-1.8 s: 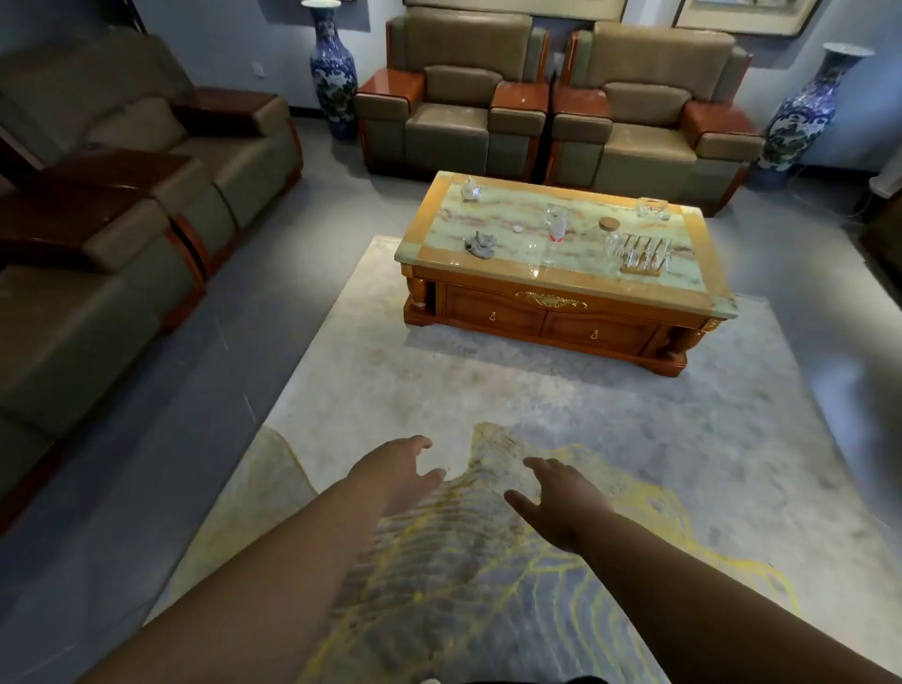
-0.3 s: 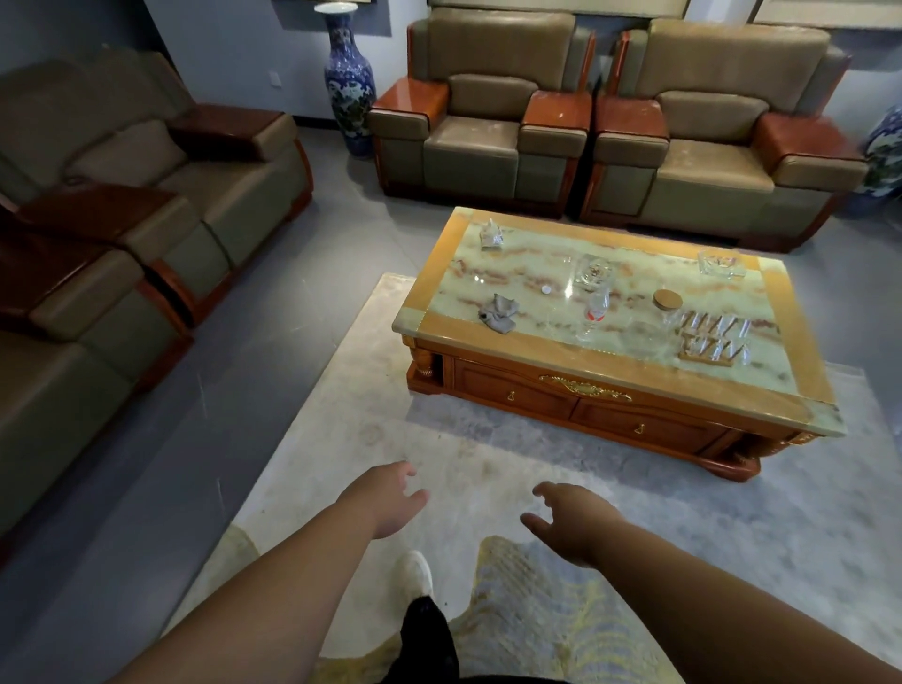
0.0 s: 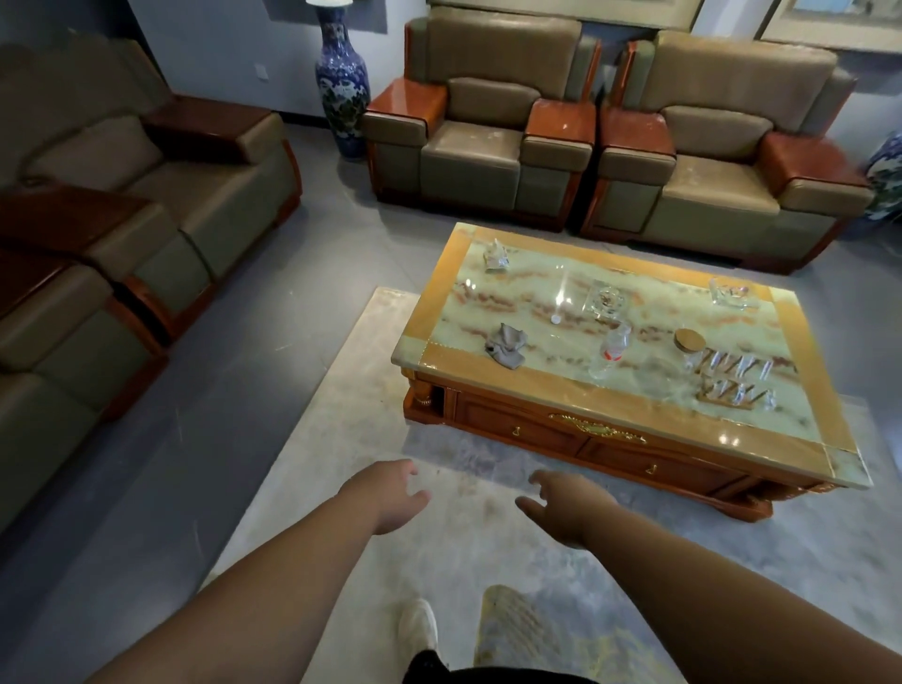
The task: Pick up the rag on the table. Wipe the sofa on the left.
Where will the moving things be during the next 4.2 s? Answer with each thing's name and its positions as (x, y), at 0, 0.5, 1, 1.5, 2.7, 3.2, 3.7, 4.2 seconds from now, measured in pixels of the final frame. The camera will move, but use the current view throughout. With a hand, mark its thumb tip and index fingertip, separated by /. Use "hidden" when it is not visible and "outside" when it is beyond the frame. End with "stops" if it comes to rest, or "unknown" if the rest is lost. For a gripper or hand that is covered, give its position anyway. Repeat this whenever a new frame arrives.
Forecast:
gray rag: (506, 346) (506, 346) (506, 346) (506, 346) (505, 328) (510, 284) (491, 276) (398, 292)
left hand: (432, 489)/(417, 467) (425, 395)/(415, 383) (444, 328)/(435, 324) (459, 310)/(450, 312) (468, 340)/(465, 341) (479, 285)/(474, 286) (452, 263)/(447, 263) (361, 296)/(353, 296)
right hand: (516, 498)/(532, 474) (479, 418)/(496, 410) (509, 351)/(519, 357) (517, 313)/(526, 321) (507, 348)/(513, 347) (518, 283)/(522, 280) (491, 255)/(492, 253) (391, 266)/(394, 269)

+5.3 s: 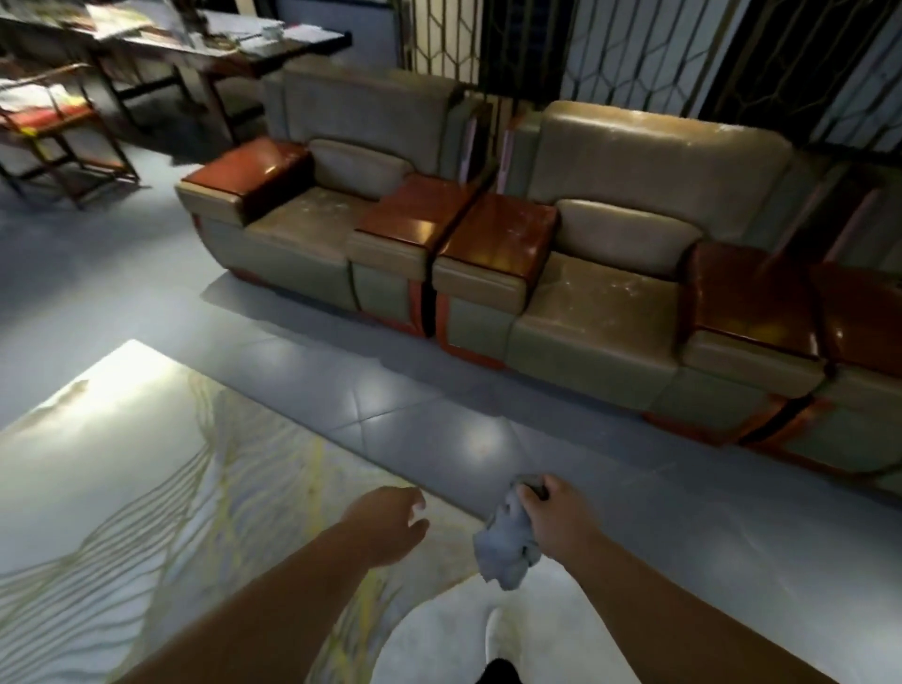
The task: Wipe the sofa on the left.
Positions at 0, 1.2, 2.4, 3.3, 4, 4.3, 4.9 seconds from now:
gray rag: (509, 539) (366, 347) (260, 246) (227, 182) (225, 145) (246, 141) (259, 176)
left hand: (427, 518)/(421, 504) (305, 364)/(300, 366) (207, 263)/(204, 270) (175, 194)/(175, 200) (219, 157)/(218, 164) (238, 150)/(238, 153) (254, 174)/(254, 179)
right hand: (521, 486)/(530, 499) (358, 330)/(366, 334) (251, 234)/(257, 236) (224, 168)/(226, 172) (229, 132)/(232, 135) (247, 125)/(251, 131) (258, 173)/(268, 176)

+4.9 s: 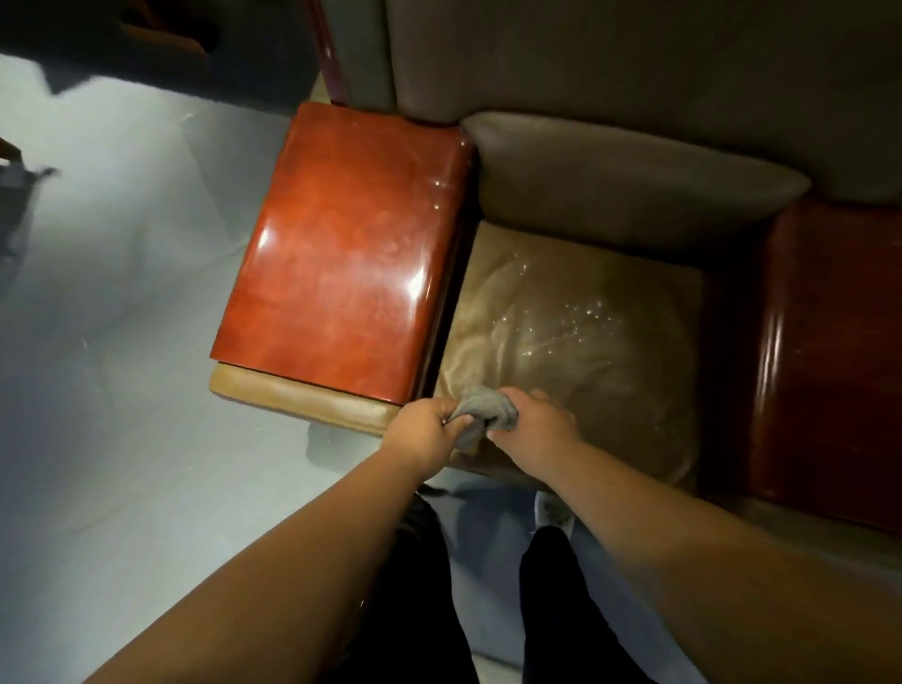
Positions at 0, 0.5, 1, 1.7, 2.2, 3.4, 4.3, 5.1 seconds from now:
gray rag: (482, 415) (468, 412) (459, 411) (508, 402) (512, 410) (508, 358) (491, 332) (510, 295)
left hand: (469, 418)/(470, 425) (413, 385)/(415, 364) (412, 398)/(423, 359) (411, 399)/(423, 359) (411, 399)/(422, 360) (410, 402)/(423, 362) (419, 295)/(414, 257) (418, 296)/(413, 259)
right hand: (489, 427)/(495, 393) (476, 413)/(479, 407) (434, 419)/(447, 391) (490, 398)/(509, 372) (472, 404)/(498, 377) (483, 351)/(509, 327) (466, 332)/(483, 307) (481, 299)/(500, 274)

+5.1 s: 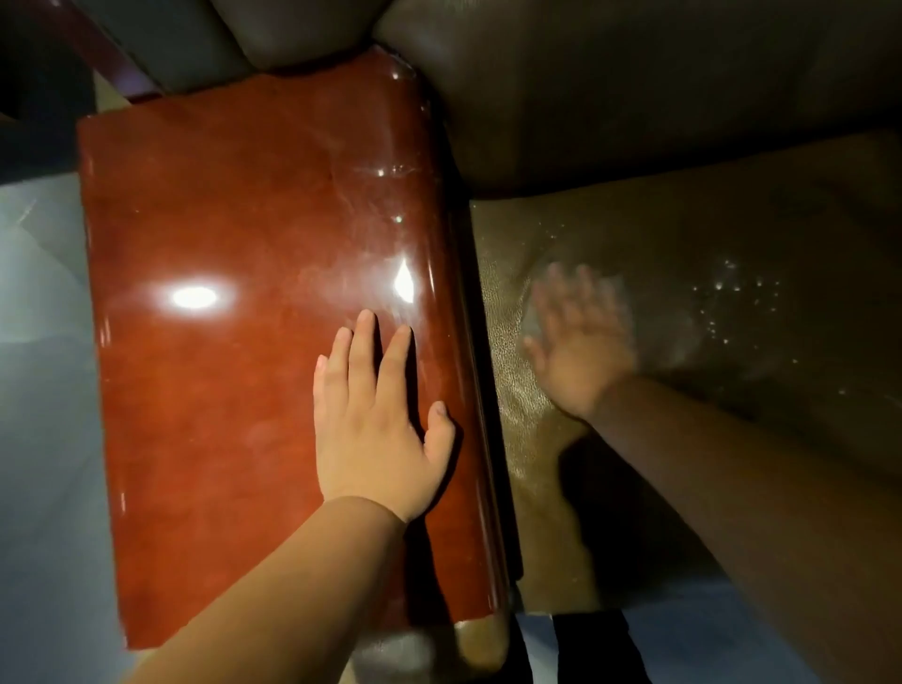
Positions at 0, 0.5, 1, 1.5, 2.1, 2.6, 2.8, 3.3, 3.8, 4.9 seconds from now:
gray rag: (578, 310) (542, 280) (495, 267) (561, 221) (543, 354) (564, 447) (735, 391) (875, 452) (868, 502) outside
left hand: (434, 402)/(395, 332) (404, 221)/(323, 162) (410, 227)/(339, 164) (411, 229)/(343, 168) (414, 225)/(345, 162) (441, 254)/(399, 203) (604, 448)/(593, 384) (625, 466)/(585, 400) (701, 449)/(666, 388) (657, 359)/(621, 308)
right hand: (531, 335)/(542, 279) (508, 301)/(506, 251) (479, 297)/(463, 253) (526, 244)/(527, 204) (521, 376)/(521, 341) (546, 485)/(519, 428) (700, 407)/(715, 349) (828, 442)/(883, 399) (794, 502)/(852, 450) outside

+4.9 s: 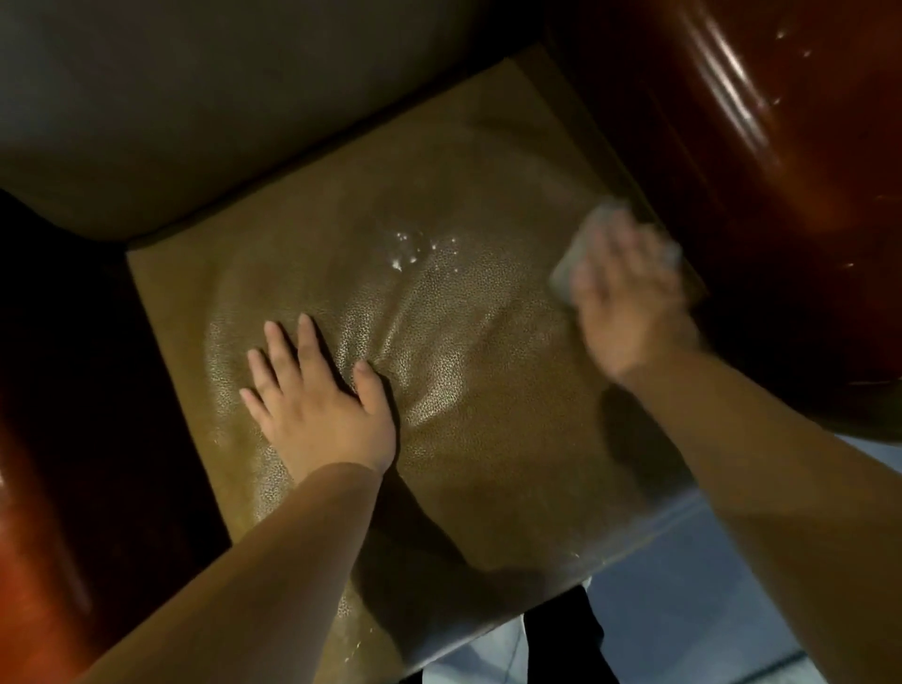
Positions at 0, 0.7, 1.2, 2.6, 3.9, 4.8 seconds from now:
gray rag: (610, 261) (441, 347) (469, 238) (407, 218) (458, 159) (453, 121)
left hand: (354, 365)/(297, 321) (355, 366)/(298, 323) (308, 332)/(291, 308) (302, 316)/(268, 276) (323, 216)/(286, 184) (327, 224)/(287, 191)
right hand: (582, 266)/(605, 220) (416, 399)/(403, 319) (450, 261)/(443, 203) (375, 246)/(391, 197) (414, 195)/(424, 152) (423, 142)/(427, 101)

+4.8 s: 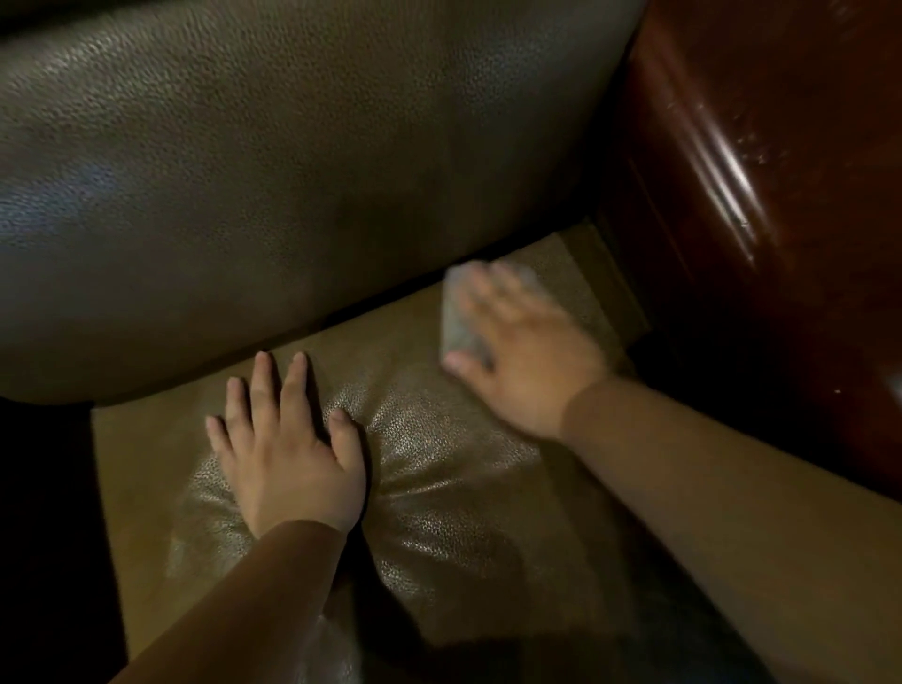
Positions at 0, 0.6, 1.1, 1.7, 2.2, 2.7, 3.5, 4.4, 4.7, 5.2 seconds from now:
gray rag: (489, 313) (539, 280) (490, 489) (391, 574) (232, 462) (557, 506) outside (472, 586) outside outside
left hand: (330, 410)/(289, 361) (331, 411)/(291, 360) (331, 410)/(289, 359) outside/(204, 605) outside/(126, 637) outside/(185, 646) (444, 669)/(432, 573) (234, 678)/(189, 602) outside/(186, 609) outside
right hand: (453, 340)/(461, 279) (491, 285)/(533, 243) (435, 557)/(448, 452) (373, 660)/(336, 554) (215, 515)/(196, 433) (495, 541)/(528, 445) outside/(705, 635) (430, 640)/(429, 541) outside outside

